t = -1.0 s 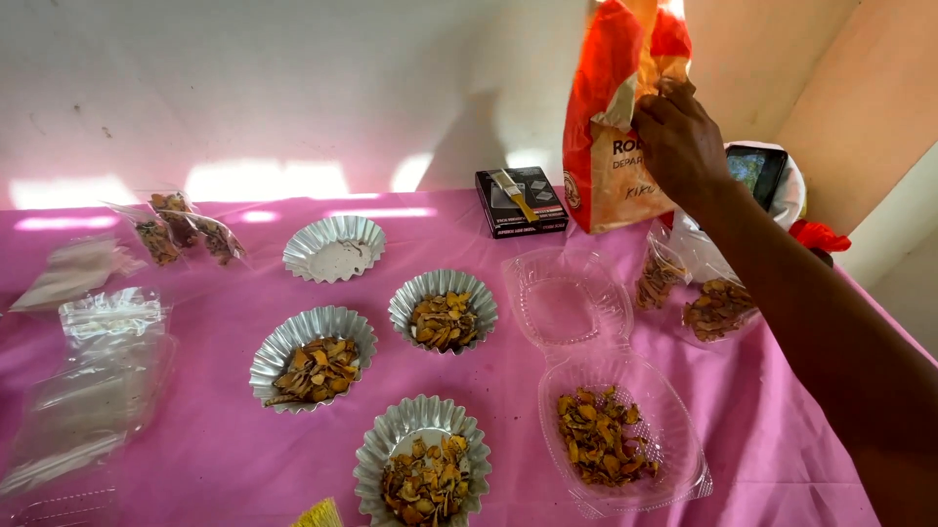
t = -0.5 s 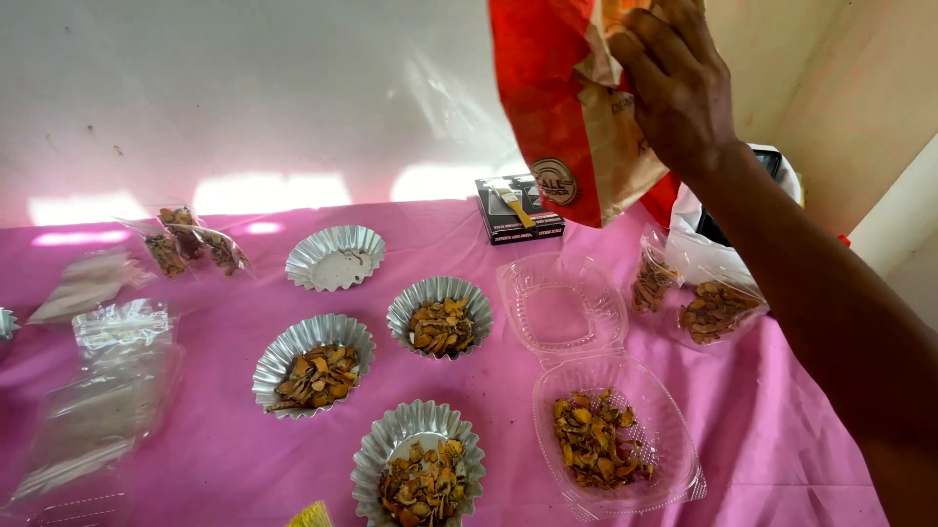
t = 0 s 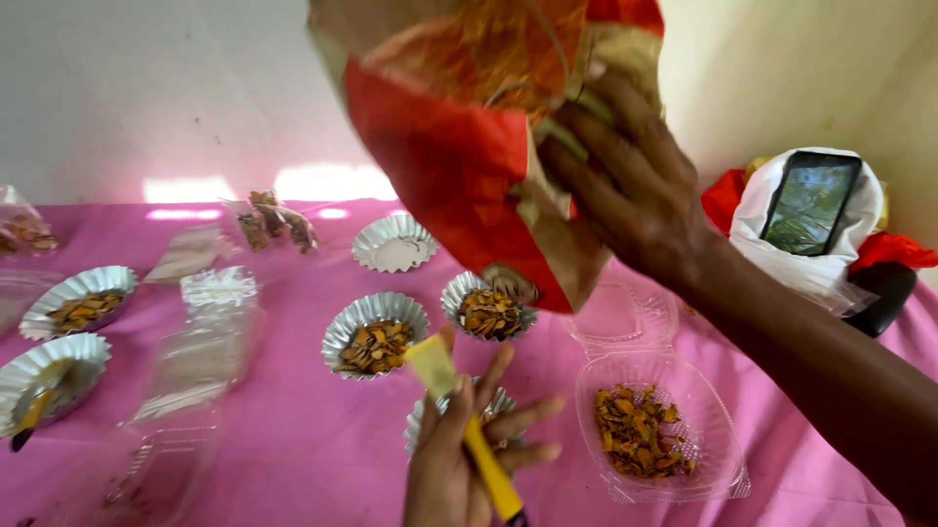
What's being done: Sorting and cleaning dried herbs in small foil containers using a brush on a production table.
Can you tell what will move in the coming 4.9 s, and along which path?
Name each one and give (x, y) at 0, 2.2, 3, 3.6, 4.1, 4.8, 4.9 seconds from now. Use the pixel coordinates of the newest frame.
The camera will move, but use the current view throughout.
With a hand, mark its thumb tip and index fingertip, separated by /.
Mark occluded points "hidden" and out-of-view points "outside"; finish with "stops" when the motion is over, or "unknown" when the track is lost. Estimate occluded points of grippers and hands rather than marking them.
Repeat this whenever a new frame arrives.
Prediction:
red and brown paper bag: (491, 139) (674, 114) outside stops
yellow-handled paintbrush: (469, 432) hidden (417, 518) (536, 526) (639, 490) (624, 457) (620, 470)
right hand: (543, 163)/(550, 142) (703, 88)/(711, 96) (605, 191)/(596, 149) outside (636, 512)/(627, 470) (611, 484)/(608, 455) (606, 492)/(604, 462)

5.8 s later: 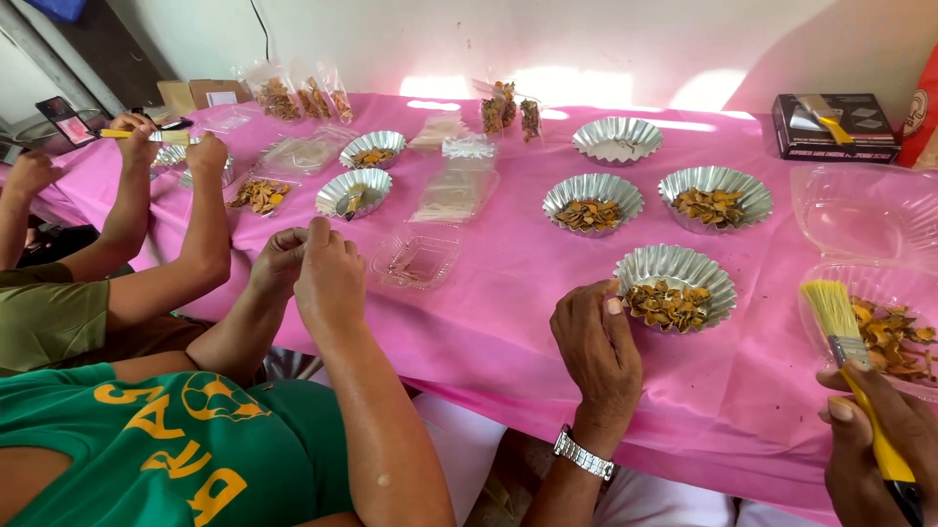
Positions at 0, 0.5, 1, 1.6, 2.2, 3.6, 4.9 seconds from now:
yellow-handled paintbrush: (857, 378) (901, 372) (892, 374) (895, 372) (890, 370) (891, 385) (880, 392)
left hand: (608, 304)/(619, 287) (612, 301)/(620, 295) (616, 304)/(616, 291) (615, 307)/(615, 285) (613, 305)/(615, 286) (631, 269)/(643, 257) (670, 278)/(677, 291)
right hand: (845, 403)/(851, 367) (861, 385)/(853, 368) (847, 394)/(852, 366) (847, 386)/(850, 367) (845, 384)/(846, 362) (842, 403)/(862, 382) (839, 414)/(857, 386)

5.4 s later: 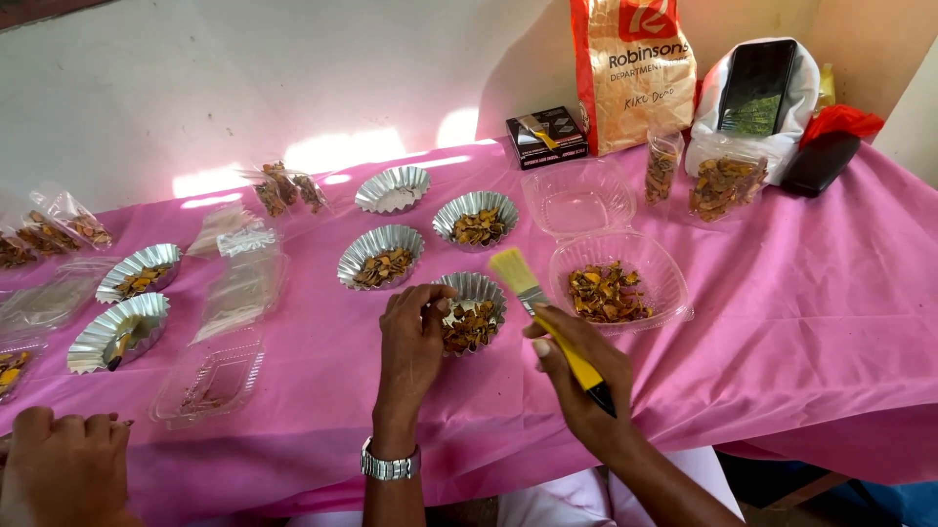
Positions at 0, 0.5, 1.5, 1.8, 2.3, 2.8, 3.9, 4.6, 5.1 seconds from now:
yellow-handled paintbrush: (550, 322) (524, 327) (494, 357) (494, 356) (489, 356) (495, 364) (484, 371) (493, 357) (483, 374)
small dried herb piece: (443, 306) (432, 319) (429, 336) stops
left hand: (439, 303)/(452, 293) (423, 327)/(426, 317) (425, 336)/(418, 331) (424, 335)/(416, 334) (420, 338)/(416, 338) (420, 339)/(416, 339) (411, 338)/(410, 329) stops
right hand: (541, 348)/(541, 312) (523, 336)/(515, 310) (491, 362)/(484, 341) (492, 364)/(486, 341) (489, 360)/(485, 341) (492, 369)/(486, 347) (486, 379)/(477, 357) (492, 368)/(488, 347) (477, 374)/(470, 361)

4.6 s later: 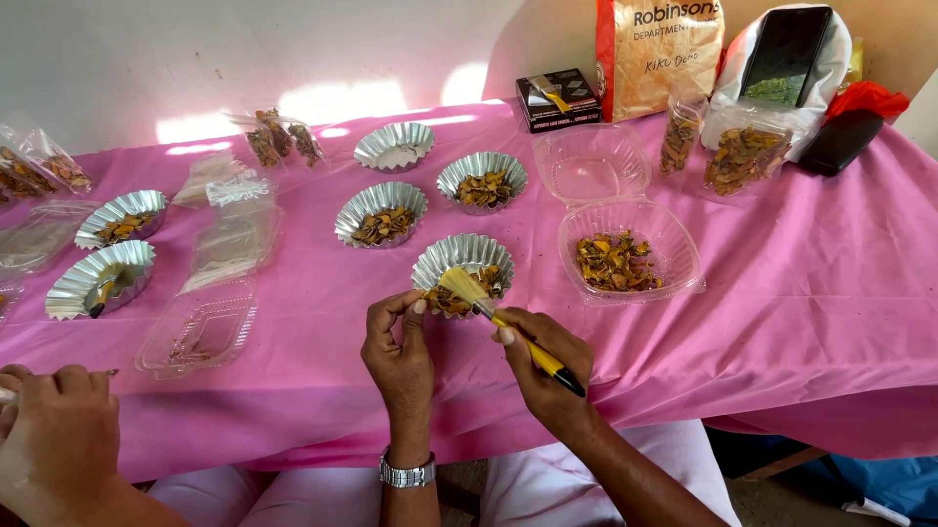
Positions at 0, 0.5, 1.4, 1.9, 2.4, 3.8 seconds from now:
yellow-handled paintbrush: (506, 325) (495, 341) (499, 327) (494, 339) (492, 338) (502, 330)
right hand: (504, 336)/(501, 314) (488, 341)/(482, 327) (492, 327)/(488, 316) (492, 340)/(485, 325) (488, 335)/(481, 323) (497, 330)/(493, 316)

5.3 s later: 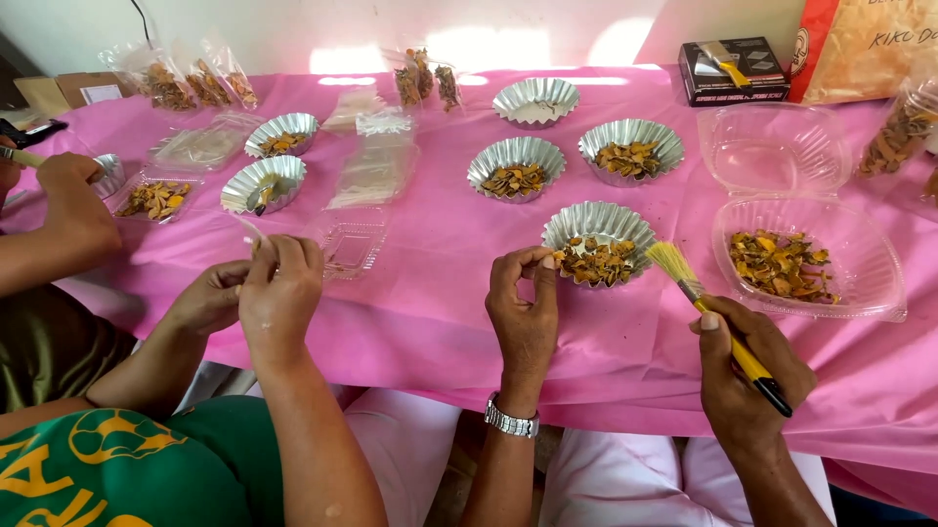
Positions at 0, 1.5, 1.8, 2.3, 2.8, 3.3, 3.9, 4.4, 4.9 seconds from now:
yellow-handled paintbrush: (712, 319) (716, 325) (719, 327) (723, 327) (819, 324) outside outside (786, 332) (767, 330)
left hand: (546, 260)/(548, 253) (550, 264)/(560, 238) (550, 262)/(559, 240) (551, 262)/(555, 242) (552, 262)/(545, 244) (741, 269)/(760, 250) (787, 272)/(814, 263) (582, 261)/(600, 258) (582, 263)/(597, 267)
right hand: (711, 312)/(715, 299) (722, 314)/(718, 302) (723, 317)/(718, 303) (727, 318)/(724, 305) (849, 322)/(831, 303) outside outside (791, 354)/(789, 326) (761, 346)/(763, 320)

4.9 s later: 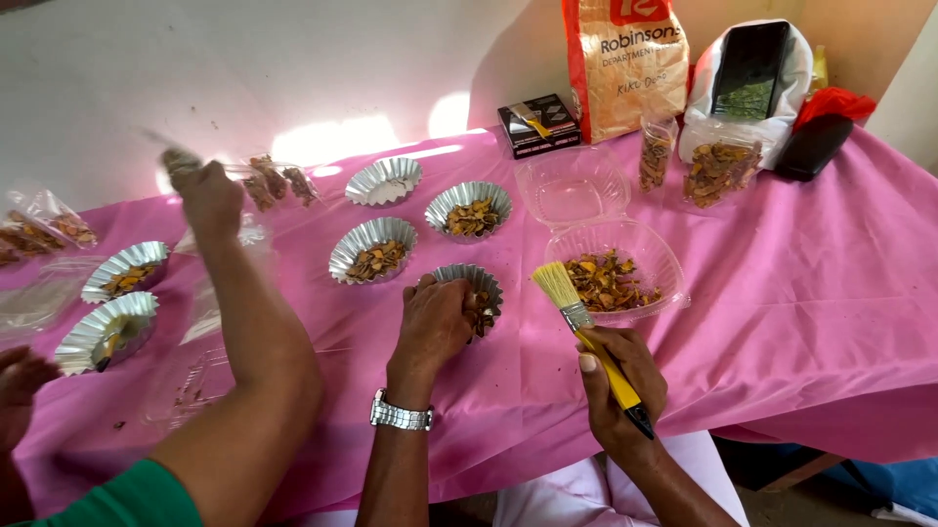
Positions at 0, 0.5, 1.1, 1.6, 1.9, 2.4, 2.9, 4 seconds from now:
yellow-handled paintbrush: (591, 341) (586, 343) (512, 343) (496, 350) (498, 355) (510, 344) (515, 349) (503, 347)
left hand: (454, 318)/(468, 319) (446, 308)/(469, 310) (437, 322)/(437, 310) (430, 323)/(423, 323) (430, 323)/(425, 325) (432, 322)/(438, 314) (428, 316)/(435, 308) (426, 312)/(433, 319)
right hand: (588, 357)/(587, 333) (586, 357)/(585, 334) (511, 353)/(507, 333) (497, 353)/(493, 336) (496, 356)/(493, 339) (508, 349)/(508, 329) (517, 354)/(514, 336) (497, 352)/(493, 338)

